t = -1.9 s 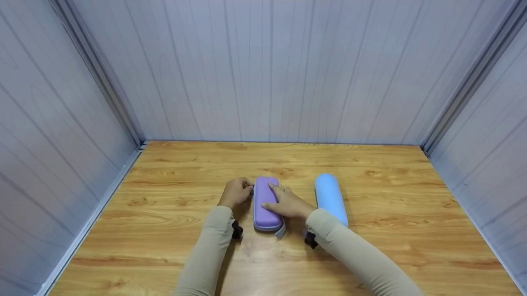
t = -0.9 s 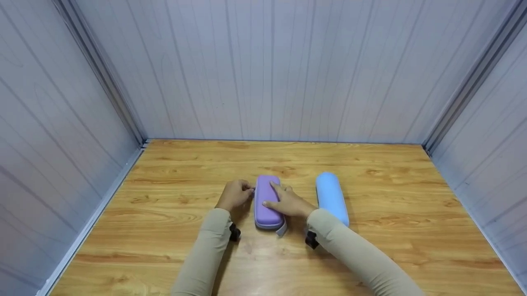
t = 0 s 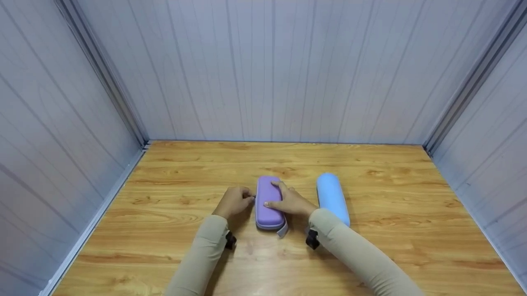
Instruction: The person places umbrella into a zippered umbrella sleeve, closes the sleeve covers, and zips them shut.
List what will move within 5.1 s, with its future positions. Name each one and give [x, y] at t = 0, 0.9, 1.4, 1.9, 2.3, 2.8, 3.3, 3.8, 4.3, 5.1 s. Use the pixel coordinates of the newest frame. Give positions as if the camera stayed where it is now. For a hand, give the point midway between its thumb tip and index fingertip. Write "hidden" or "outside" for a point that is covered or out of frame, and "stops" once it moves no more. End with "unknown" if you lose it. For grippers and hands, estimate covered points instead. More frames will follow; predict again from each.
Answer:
left hand: [251, 196] [251, 204] [250, 207] [249, 210] [249, 215] [250, 217] [249, 220] [250, 222] [253, 229] [258, 233]

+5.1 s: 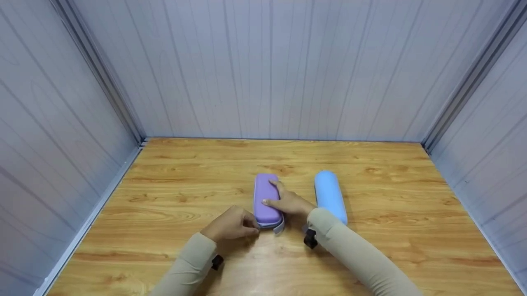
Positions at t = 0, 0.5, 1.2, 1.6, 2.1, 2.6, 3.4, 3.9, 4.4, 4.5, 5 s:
left hand: [255, 230] [260, 231] [264, 232] [256, 221] [254, 201] [254, 192] stops
right hand: [265, 188] [265, 187] [265, 188] [265, 188] [264, 188] [265, 187] [265, 188] [266, 190] [266, 200] [266, 204] [266, 217]

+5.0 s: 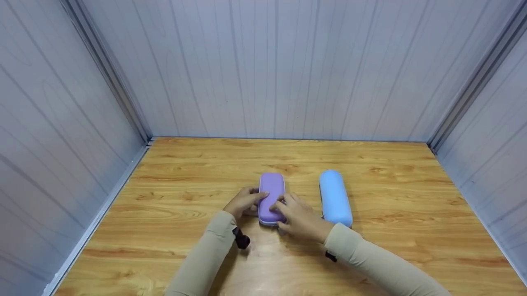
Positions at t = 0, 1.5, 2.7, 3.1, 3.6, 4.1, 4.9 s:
right hand: [271, 215] [271, 222] [282, 223] [286, 217] [285, 217] [279, 223] [278, 225]

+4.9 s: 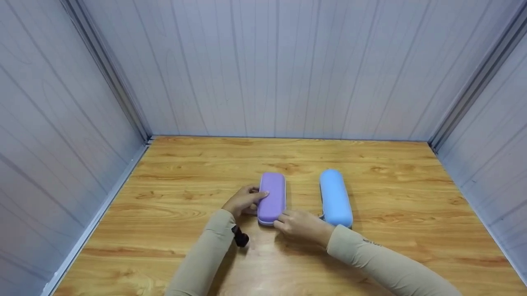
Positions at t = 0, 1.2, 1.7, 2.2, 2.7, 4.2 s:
right hand: [278, 224] [290, 214] [285, 219] [283, 216] [288, 218] [289, 213]

